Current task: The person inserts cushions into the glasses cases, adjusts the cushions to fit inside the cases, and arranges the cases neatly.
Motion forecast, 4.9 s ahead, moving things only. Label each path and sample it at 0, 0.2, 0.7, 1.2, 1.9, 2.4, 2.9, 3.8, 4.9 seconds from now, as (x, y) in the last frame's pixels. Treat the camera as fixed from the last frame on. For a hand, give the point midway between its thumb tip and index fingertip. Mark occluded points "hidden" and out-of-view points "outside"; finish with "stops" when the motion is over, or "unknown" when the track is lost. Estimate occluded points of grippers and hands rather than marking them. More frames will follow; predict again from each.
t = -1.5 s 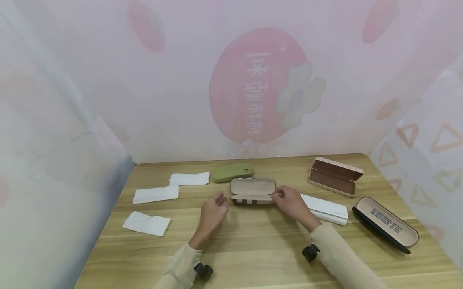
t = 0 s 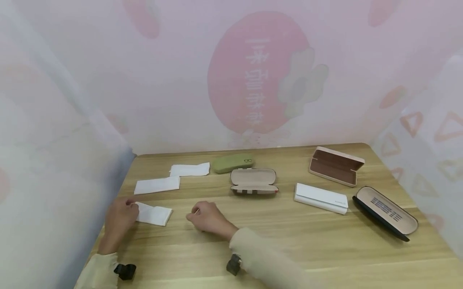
folded white tissue cushion: (150, 214) (151, 214) (156, 215) (156, 215) (158, 214) (158, 214) (159, 217) (183, 204) (219, 192)
left hand: (129, 202) (131, 205) (133, 212) (129, 223) (134, 221) (133, 220) (136, 218) (158, 206) (194, 191)
right hand: (182, 215) (177, 220) (177, 216) (172, 210) (170, 209) (170, 210) (166, 210) (193, 194) (226, 183)

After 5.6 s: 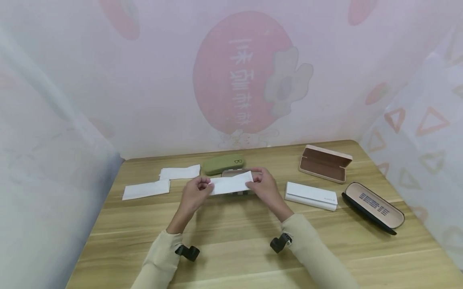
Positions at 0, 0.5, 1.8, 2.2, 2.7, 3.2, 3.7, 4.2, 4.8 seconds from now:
plaid glasses case: (241, 181) (241, 181) (241, 181) (242, 180) (242, 181) (242, 183) (243, 185) (243, 191) (242, 193)
folded white tissue cushion: (231, 184) (239, 181) (244, 186) (243, 186) (244, 188) (244, 188) (244, 188) hidden hidden
left hand: (205, 184) (213, 179) (215, 179) (218, 178) (221, 183) (221, 185) (220, 186) (220, 192) (213, 192)
right hand: (240, 176) (249, 174) (258, 171) (248, 176) (245, 181) (248, 183) (247, 188) (247, 192) (256, 185)

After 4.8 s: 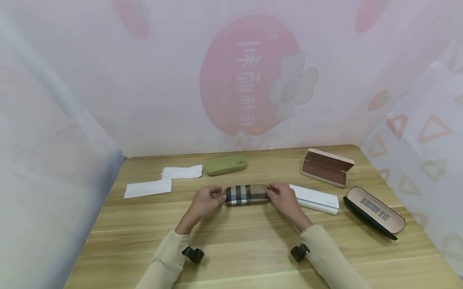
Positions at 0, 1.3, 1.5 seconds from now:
plaid glasses case: (247, 194) (255, 187) (258, 183)
left hand: (216, 192) (230, 188) (235, 187)
right hand: (258, 187) (264, 183) (265, 177)

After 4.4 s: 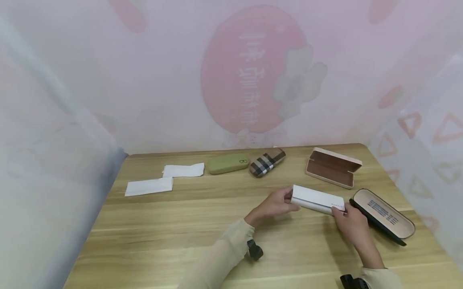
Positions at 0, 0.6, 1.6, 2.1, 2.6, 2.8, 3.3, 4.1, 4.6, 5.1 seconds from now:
white glasses case: (318, 200) (317, 201) (287, 183) stops
left hand: (291, 198) (292, 200) (266, 191) (258, 182) (299, 192) (316, 195) (339, 202) (349, 207) (349, 207) (340, 206)
right hand: (326, 208) (325, 213) (295, 185) (318, 185) (377, 205) (389, 221) (391, 233) (388, 230) (390, 229) (384, 224)

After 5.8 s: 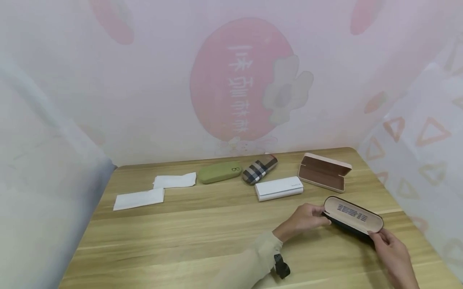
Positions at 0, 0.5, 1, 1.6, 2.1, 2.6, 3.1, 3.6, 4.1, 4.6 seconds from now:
black glasses case with beige lining: (352, 218) (337, 219) (321, 218) (299, 218) (273, 220) (254, 217) (230, 215) (212, 210) (195, 204) (191, 203)
left hand: (319, 213) (304, 217) (289, 218) (269, 221) (243, 224) (225, 225) (203, 226) (183, 224) (166, 217) (116, 218)
right hand: (363, 225) (349, 223) (329, 220) (308, 220) (281, 217) (262, 214) (239, 208) (220, 203) (203, 196) (204, 183)

